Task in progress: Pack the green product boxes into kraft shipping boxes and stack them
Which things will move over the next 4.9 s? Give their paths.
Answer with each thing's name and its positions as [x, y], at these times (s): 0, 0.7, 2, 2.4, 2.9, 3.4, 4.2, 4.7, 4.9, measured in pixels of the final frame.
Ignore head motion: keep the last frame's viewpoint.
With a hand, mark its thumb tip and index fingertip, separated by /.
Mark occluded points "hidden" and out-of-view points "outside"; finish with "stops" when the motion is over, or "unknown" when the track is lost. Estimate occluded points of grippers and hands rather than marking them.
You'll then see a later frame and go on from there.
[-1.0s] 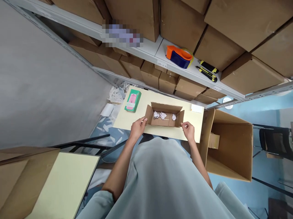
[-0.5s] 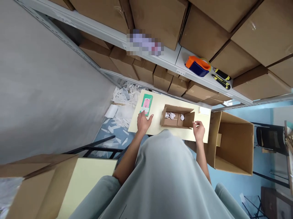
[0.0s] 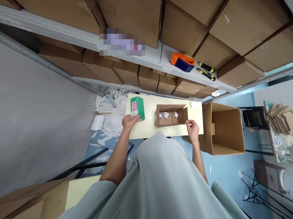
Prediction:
small kraft shipping box: [171, 116] [183, 117] [182, 113] [182, 129] outside outside hidden hidden hidden
green product box: [137, 108] [180, 115] [172, 112] [173, 124] outside outside hidden hidden hidden
left hand: [141, 116]/[136, 115] [166, 122]/[170, 111] [158, 121]/[156, 122] [155, 132]/[155, 132] outside outside outside outside outside
right hand: [187, 120]/[187, 123] [190, 120]/[190, 106] [189, 119]/[188, 120] [187, 123]/[187, 126] [135, 181]/[140, 173] outside outside outside outside

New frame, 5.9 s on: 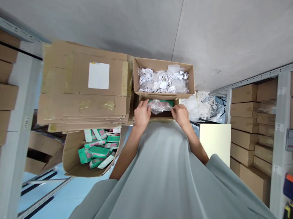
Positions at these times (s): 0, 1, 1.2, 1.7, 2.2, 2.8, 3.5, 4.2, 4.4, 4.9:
small kraft shipping box: [160, 110] [168, 139] [181, 157] [225, 194] [244, 192] [238, 182] [236, 178] [227, 170] [227, 169] [227, 167]
green product box: [161, 106] [166, 128] [177, 143] [212, 174] [233, 179] [233, 174] [233, 174] hidden hidden hidden
clear bubble wrap piece: [160, 107] [164, 123] [175, 136] [208, 166] [231, 175] [234, 175] [234, 175] hidden hidden hidden
left hand: [150, 107]/[150, 100] [146, 123]/[147, 121] [160, 132]/[161, 130] [196, 153]/[198, 150] [222, 159]/[221, 156] [215, 168]/[220, 162] [221, 159]/[235, 157] [221, 158]/[218, 158] [222, 158]/[219, 158] [278, 185]/[276, 185]
right hand: [172, 109]/[172, 111] [183, 128]/[182, 130] [190, 148]/[188, 150] [209, 180]/[204, 180] [222, 184]/[218, 182] [216, 177]/[218, 174] [223, 174]/[237, 180] [223, 176]/[219, 173] [224, 176]/[220, 175] [285, 187]/[290, 186]

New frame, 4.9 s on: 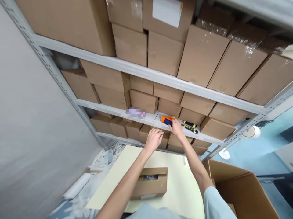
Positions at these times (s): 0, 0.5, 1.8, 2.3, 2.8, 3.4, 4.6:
orange and blue tape dispenser: [168, 121] [166, 125] [156, 176] [153, 180] [148, 199] [156, 172] [149, 178]
left hand: [161, 135]/[165, 135] [161, 137]/[163, 134] [142, 184]/[147, 180] [142, 183]/[144, 179] [140, 193]/[141, 197] [133, 174]/[131, 180] [133, 177]/[134, 180]
right hand: [170, 125]/[171, 121] [167, 130]/[168, 126] [160, 190]/[159, 181] [158, 196]/[158, 185] [150, 208]/[155, 199] [154, 176]/[164, 174] [146, 183]/[155, 181]

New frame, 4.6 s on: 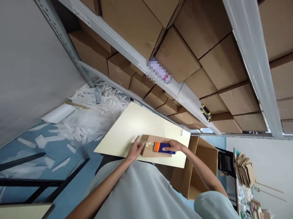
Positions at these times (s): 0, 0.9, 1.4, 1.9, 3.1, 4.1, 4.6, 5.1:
small kraft shipping box: [155, 147] [162, 146] [160, 145] [159, 145] [171, 150] [166, 147] stops
orange and blue tape dispenser: [163, 148] [182, 148] [187, 149] [181, 150] [191, 100] [193, 101] stops
left hand: [145, 141]/[142, 141] [150, 141]/[147, 141] [150, 140]/[147, 140] [150, 141]/[147, 141] [186, 120]/[187, 113] [154, 142]/[148, 142] [160, 144]/[149, 138] [153, 143]/[149, 140]
right hand: [161, 151]/[167, 150] [184, 151]/[185, 151] [186, 153]/[189, 152] [178, 151]/[180, 151] [195, 107]/[196, 102] [176, 143]/[172, 138] [169, 144]/[174, 138] [171, 145]/[170, 145]

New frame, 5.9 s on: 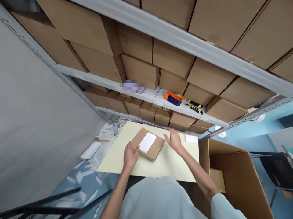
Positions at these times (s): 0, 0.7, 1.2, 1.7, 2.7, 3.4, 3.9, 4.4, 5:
small kraft shipping box: [147, 144] [145, 142] [145, 142] [145, 142] [145, 142] [145, 142] [145, 142] [145, 142] [144, 137]
orange and blue tape dispenser: [174, 99] [171, 101] [165, 139] [161, 150] [165, 156] [176, 159] [175, 159] [174, 161] [157, 163]
left hand: [138, 145]/[133, 139] [163, 124]/[164, 118] [159, 149]/[159, 146] [147, 153]/[145, 144] [154, 157]/[157, 157] [142, 168]/[144, 169] [147, 158]/[148, 157] unknown
right hand: [165, 135]/[166, 130] [173, 108]/[174, 103] [161, 148]/[160, 141] [159, 160]/[160, 153] [167, 167]/[167, 160] [178, 165]/[178, 160] [176, 166]/[177, 159] [174, 167]/[175, 161] [160, 169]/[159, 168]

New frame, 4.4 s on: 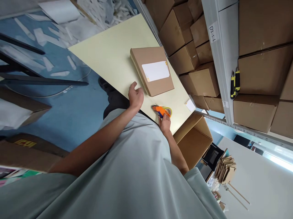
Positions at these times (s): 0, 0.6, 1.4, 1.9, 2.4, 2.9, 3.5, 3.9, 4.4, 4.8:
small kraft shipping box: [152, 71] [156, 65] [158, 74] [157, 82] [155, 86] [150, 83] [156, 85] [157, 83] [155, 83] [155, 86]
orange and blue tape dispenser: [162, 111] [148, 102] [154, 113] [163, 108] [150, 107] [145, 110] [169, 112] [157, 108] [152, 108] [167, 119]
right hand: [159, 116]/[162, 113] [147, 109]/[146, 107] [155, 120]/[153, 115] [163, 115]/[161, 110] [151, 113]/[148, 107] [147, 115]/[144, 109] [169, 118]/[167, 114] [159, 113]/[156, 110] [152, 115]/[149, 110] [167, 122]/[164, 119]

